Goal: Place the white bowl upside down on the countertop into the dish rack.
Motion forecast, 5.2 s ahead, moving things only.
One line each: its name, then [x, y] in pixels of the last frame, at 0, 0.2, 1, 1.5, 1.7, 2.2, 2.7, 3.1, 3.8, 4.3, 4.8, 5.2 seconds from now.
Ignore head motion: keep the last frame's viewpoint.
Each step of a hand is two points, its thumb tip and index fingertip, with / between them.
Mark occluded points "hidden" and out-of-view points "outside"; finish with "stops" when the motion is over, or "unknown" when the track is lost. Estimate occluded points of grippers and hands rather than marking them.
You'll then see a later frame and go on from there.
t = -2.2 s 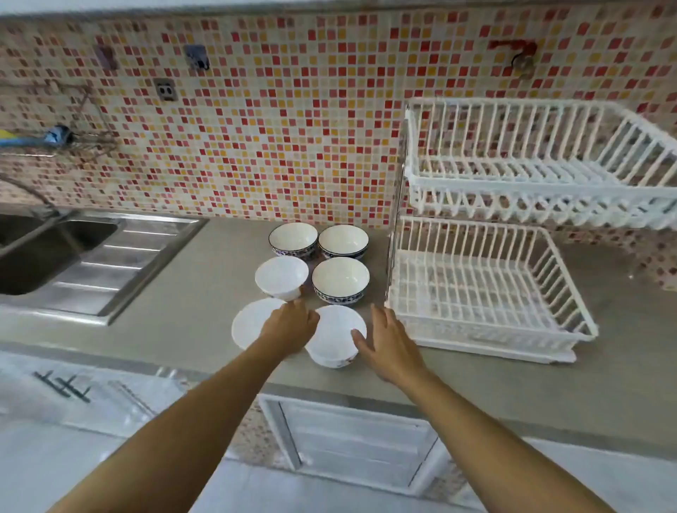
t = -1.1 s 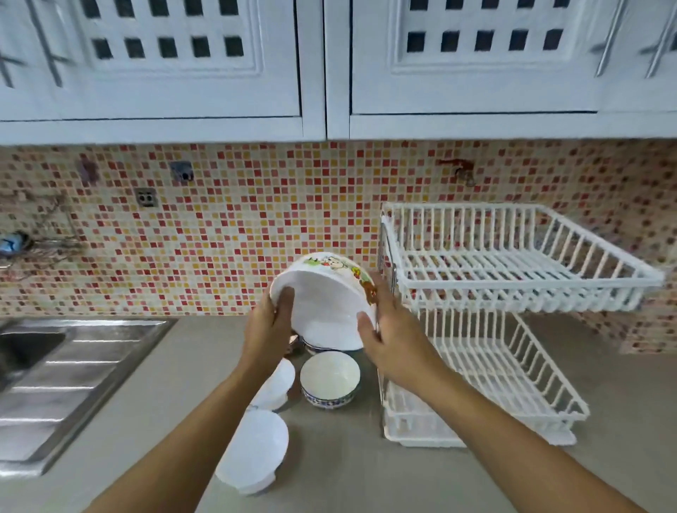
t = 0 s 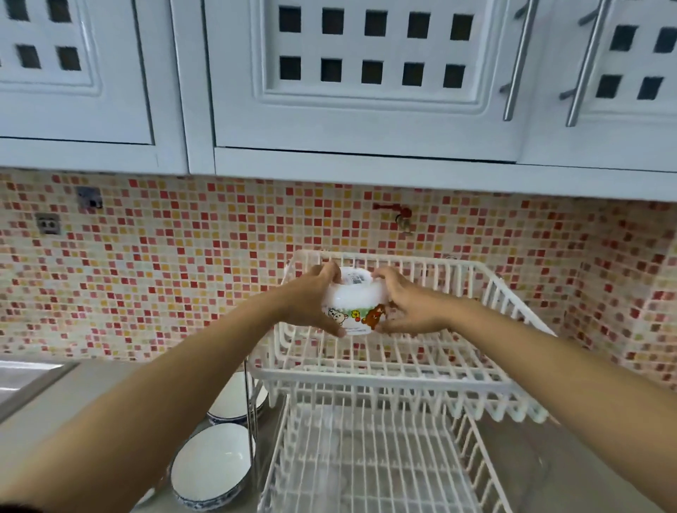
white bowl with green cartoon band: [355, 301] [354, 311] [344, 321] [344, 321] [344, 321] [344, 321] [344, 321] [344, 321] [344, 321] [344, 321] hidden hidden
white bowl with bear cartoons: outside outside outside outside outside outside [99, 307] [274, 220] [350, 281] [349, 305] stops
left hand: [346, 334]/[340, 280] [345, 344]/[340, 294] [295, 264]/[294, 243] [77, 387]/[73, 372] outside/[19, 498] outside [47, 304]/[62, 286] [233, 256]/[247, 188] [344, 302]/[344, 254] [335, 327]/[341, 286] [270, 258]/[270, 228] [102, 345]/[100, 333]
right hand: [371, 330]/[370, 270] [372, 336]/[364, 283] [329, 263]/[327, 229] [102, 395]/[124, 369] outside/[126, 487] outside [126, 323]/[132, 256] [338, 254]/[307, 182] [367, 286]/[374, 247] [366, 312]/[363, 282] [291, 256]/[298, 227] [144, 332]/[165, 307]

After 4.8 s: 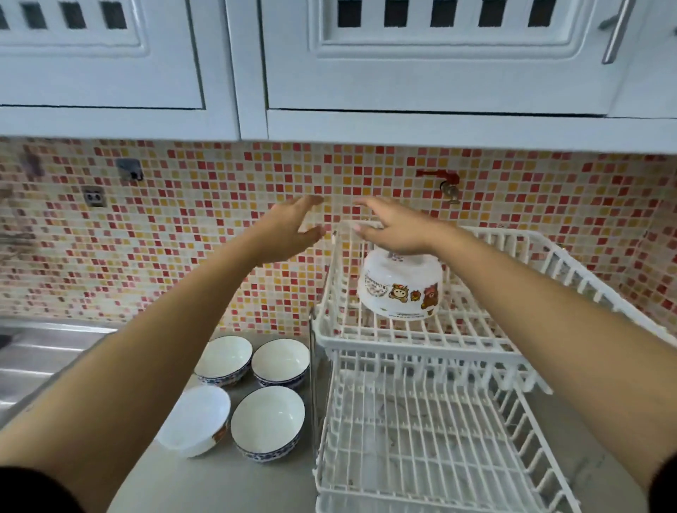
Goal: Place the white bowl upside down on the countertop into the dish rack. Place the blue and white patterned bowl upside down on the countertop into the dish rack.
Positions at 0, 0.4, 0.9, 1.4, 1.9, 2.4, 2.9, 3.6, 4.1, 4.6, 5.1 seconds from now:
white bowl with bear cartoons: [195, 420] [195, 420] [200, 420] [180, 364] [179, 269] [352, 209] [428, 276] [415, 289] stops
left hand: [328, 227]/[324, 197] [167, 312]/[162, 300] [162, 418]/[147, 419] [143, 384]/[144, 373] [149, 270]/[149, 233] [336, 231]/[325, 172] [426, 328]/[419, 223] [404, 336]/[418, 249] [311, 224]/[312, 184] [208, 341]/[205, 330] [235, 437]/[230, 427]
right hand: [351, 225]/[353, 195] [204, 300]/[220, 276] [218, 403]/[236, 388] [197, 358]/[217, 353] [216, 276]/[203, 223] [383, 243]/[376, 166] [445, 329]/[452, 233] [440, 339]/[440, 246] [365, 241]/[372, 176] [260, 355]/[286, 342] [277, 447]/[290, 439]

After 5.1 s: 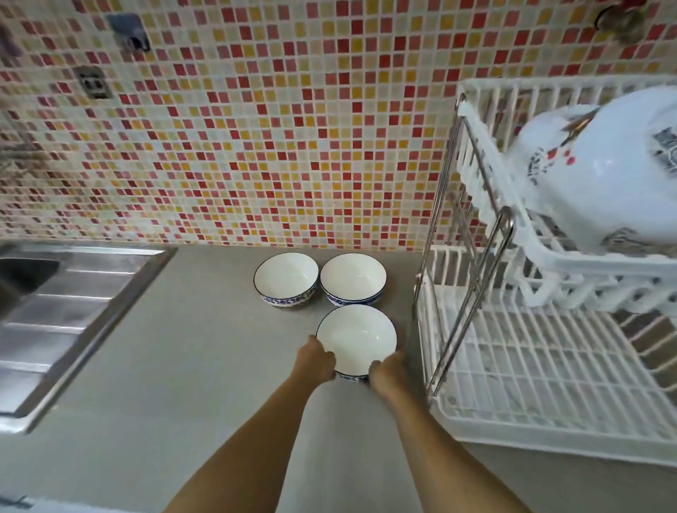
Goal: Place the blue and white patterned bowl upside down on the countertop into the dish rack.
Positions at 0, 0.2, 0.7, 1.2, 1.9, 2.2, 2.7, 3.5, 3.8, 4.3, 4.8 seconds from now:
white bowl with bear cartoons: [621, 175] [621, 175] [621, 175] [621, 175] [621, 175] [621, 175] [621, 175] [621, 175] [621, 175] [619, 174] [609, 182]
blue and white floral bowl: [357, 341] [337, 345] [223, 150] outside outside outside outside outside outside stops
left hand: [324, 360]/[314, 349] [292, 346]/[296, 338] [150, 109]/[185, 140] outside outside outside outside outside outside/[675, 45] outside/[656, 54] [318, 92]/[317, 95]
right hand: [369, 368]/[377, 357] [365, 355]/[366, 334] [283, 149]/[296, 59] unknown

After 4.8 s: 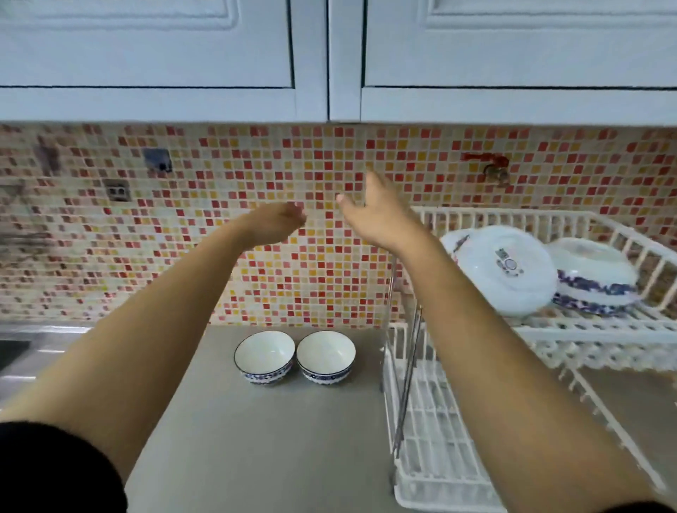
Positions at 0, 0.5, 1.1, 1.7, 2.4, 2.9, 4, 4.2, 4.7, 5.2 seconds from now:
blue and white geometric-banded bowl: [326, 356] [326, 356] [327, 363] [278, 264] [430, 160] outside [597, 267] stops
left hand: [302, 218]/[301, 217] [279, 334]/[274, 332] [310, 365]/[300, 372] [239, 251]/[242, 246] [408, 104]/[426, 115] outside/[672, 111] [621, 285]/[588, 217] [619, 284]/[584, 218] [593, 205]/[568, 183] [333, 212]/[320, 213]
right hand: [331, 195]/[359, 166] [329, 323]/[353, 320] [338, 384]/[342, 375] [307, 262]/[313, 240] [506, 171]/[516, 96] outside [648, 290]/[615, 226] [643, 292]/[606, 223] [609, 240]/[577, 194] [359, 211]/[359, 199]

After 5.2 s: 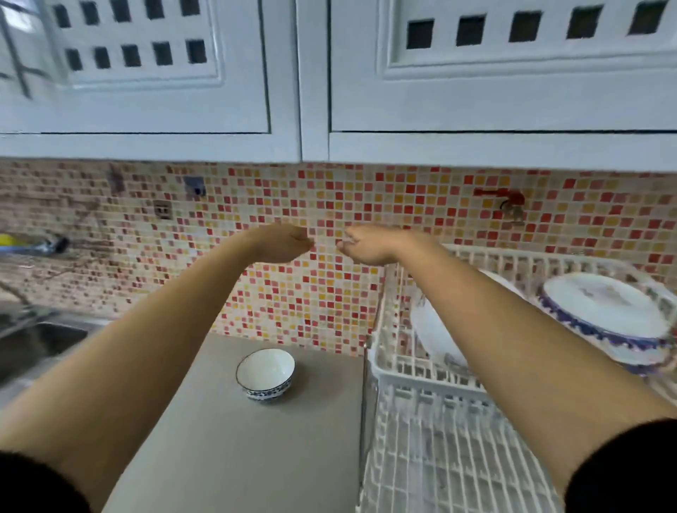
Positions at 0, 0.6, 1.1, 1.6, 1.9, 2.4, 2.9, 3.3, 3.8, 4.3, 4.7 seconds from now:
blue and white floral bowl: [266, 373] [266, 373] [266, 374] [242, 362] [231, 315] [311, 245] [646, 241] outside outside [667, 348] [651, 343]
left hand: [309, 243]/[304, 243] [229, 342]/[222, 341] [243, 386]/[237, 378] [215, 348]/[219, 342] [205, 313]/[208, 291] [297, 259]/[285, 212] [649, 308]/[635, 181] outside [671, 411]/outside [644, 410]/[665, 282] [604, 337]/[610, 248]
right hand: [334, 244]/[343, 232] [284, 350]/[303, 349] [274, 385]/[282, 394] [269, 366]/[270, 343] [256, 323]/[258, 284] [353, 262]/[351, 190] outside outside outside outside outside

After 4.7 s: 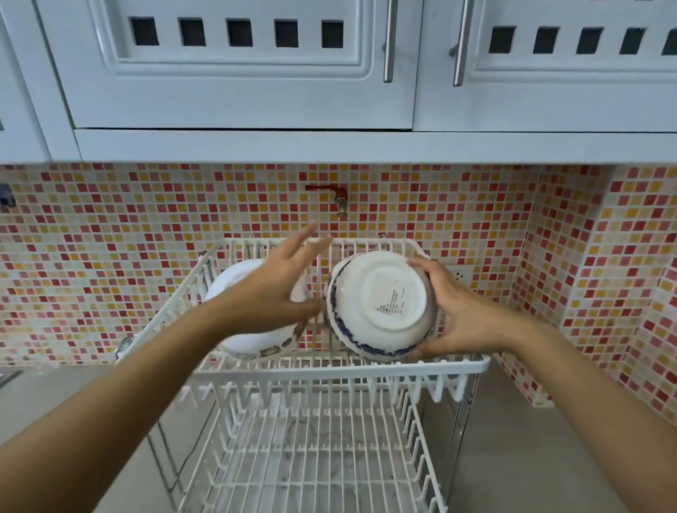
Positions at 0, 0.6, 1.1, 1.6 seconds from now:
left hand: [332, 305]/[336, 229] [267, 358]/[283, 262] [259, 364]/[283, 266] [274, 346]/[267, 248]
right hand: [408, 358]/[403, 253] [378, 354]/[380, 243] [377, 356]/[384, 246] [355, 335]/[374, 247]

